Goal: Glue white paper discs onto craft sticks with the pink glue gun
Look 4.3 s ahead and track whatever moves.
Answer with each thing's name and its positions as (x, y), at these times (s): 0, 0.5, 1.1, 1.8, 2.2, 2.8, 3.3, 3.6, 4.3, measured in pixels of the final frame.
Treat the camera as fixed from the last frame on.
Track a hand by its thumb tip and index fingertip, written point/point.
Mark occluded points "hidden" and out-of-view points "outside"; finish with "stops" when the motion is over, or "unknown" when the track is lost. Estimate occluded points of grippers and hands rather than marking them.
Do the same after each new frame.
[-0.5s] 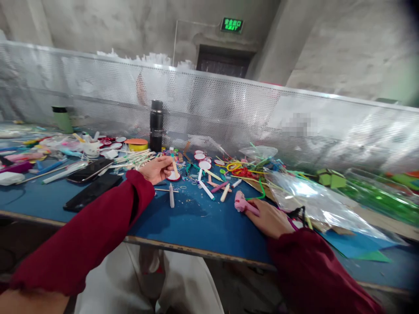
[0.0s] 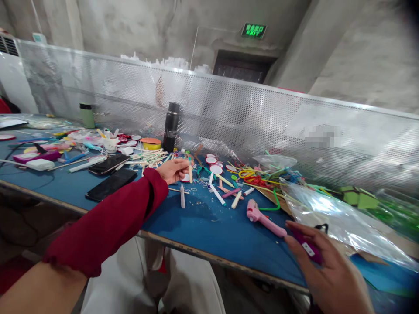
wooden craft stick: (191, 173) (188, 179) (190, 186) (199, 179) (202, 175) (203, 173) (206, 173) (206, 176) (206, 180)
white paper disc with red rim: (186, 178) (186, 178) (186, 178) (186, 178) (186, 178) (187, 176) (193, 166) (192, 164) (198, 175)
left hand: (190, 164)/(191, 165) (191, 170)/(190, 173) (193, 178)/(191, 181) (180, 152)/(183, 162) (182, 169)/(180, 166) (188, 184)/(182, 172) (190, 164)/(188, 163) (189, 160)/(190, 158) (193, 172)/(193, 170)
right hand: (285, 237)/(285, 223) (198, 169)/(195, 169) (196, 176)/(194, 176) (207, 169)/(207, 171) (210, 167)/(211, 171) (212, 165)/(213, 169) (215, 165)/(215, 168) (214, 166)/(214, 170) (213, 169)/(214, 173)

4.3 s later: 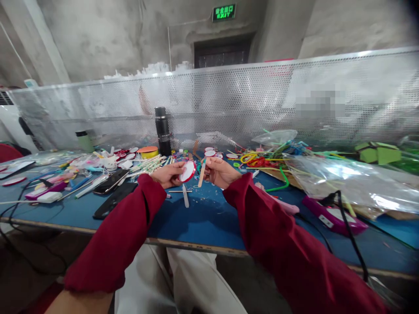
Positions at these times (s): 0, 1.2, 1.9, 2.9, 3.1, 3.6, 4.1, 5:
white paper disc with red rim: (187, 172) (187, 178) (188, 181) (189, 182) (189, 180) (192, 185) stops
left hand: (188, 169)/(188, 168) (187, 176)/(187, 170) (188, 178)/(185, 173) (191, 175)/(187, 173) (191, 174)/(186, 172) (192, 179)/(187, 175) stops
right hand: (205, 161)/(208, 165) (202, 161)/(204, 163) (199, 164)/(203, 167) (198, 164)/(203, 166) (198, 165)/(202, 166) (197, 166)/(201, 166) stops

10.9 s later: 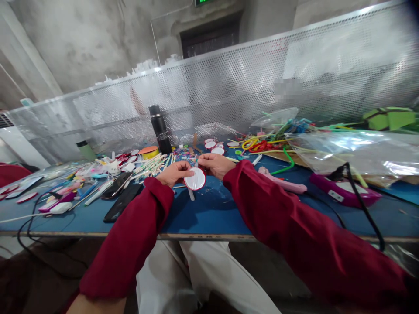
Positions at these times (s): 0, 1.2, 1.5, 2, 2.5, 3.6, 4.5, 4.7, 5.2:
white paper disc with red rim: (194, 179) (195, 178) (193, 170) stops
left hand: (195, 174)/(189, 171) (196, 173)/(188, 170) (193, 166)/(185, 165) (192, 163)/(185, 164) (194, 164)/(191, 160) (194, 166)/(192, 165) (191, 165)/(187, 165) (192, 167)/(188, 166) (195, 168)/(191, 166)
right hand: (195, 161)/(199, 162) (195, 160)/(199, 161) (195, 158)/(196, 161) (194, 165)/(196, 165) (195, 164)/(198, 167) (196, 166)/(196, 167) (201, 155)/(201, 158) (198, 161)/(197, 161) (196, 167)/(195, 163)

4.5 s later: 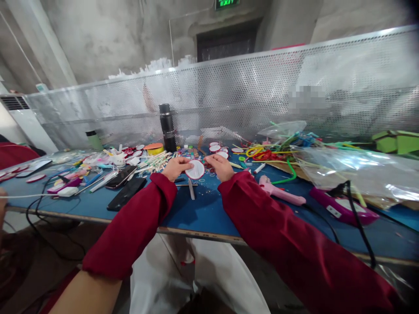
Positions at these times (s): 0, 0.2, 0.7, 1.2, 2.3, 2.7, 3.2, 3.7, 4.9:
right hand: (207, 157)/(206, 160) (203, 162)/(202, 162) (201, 167)/(200, 164) (200, 169)/(200, 167) (199, 170)/(199, 168) (200, 169)/(200, 167) (199, 169)/(200, 167) (200, 167)/(198, 165) (201, 168)/(203, 170)

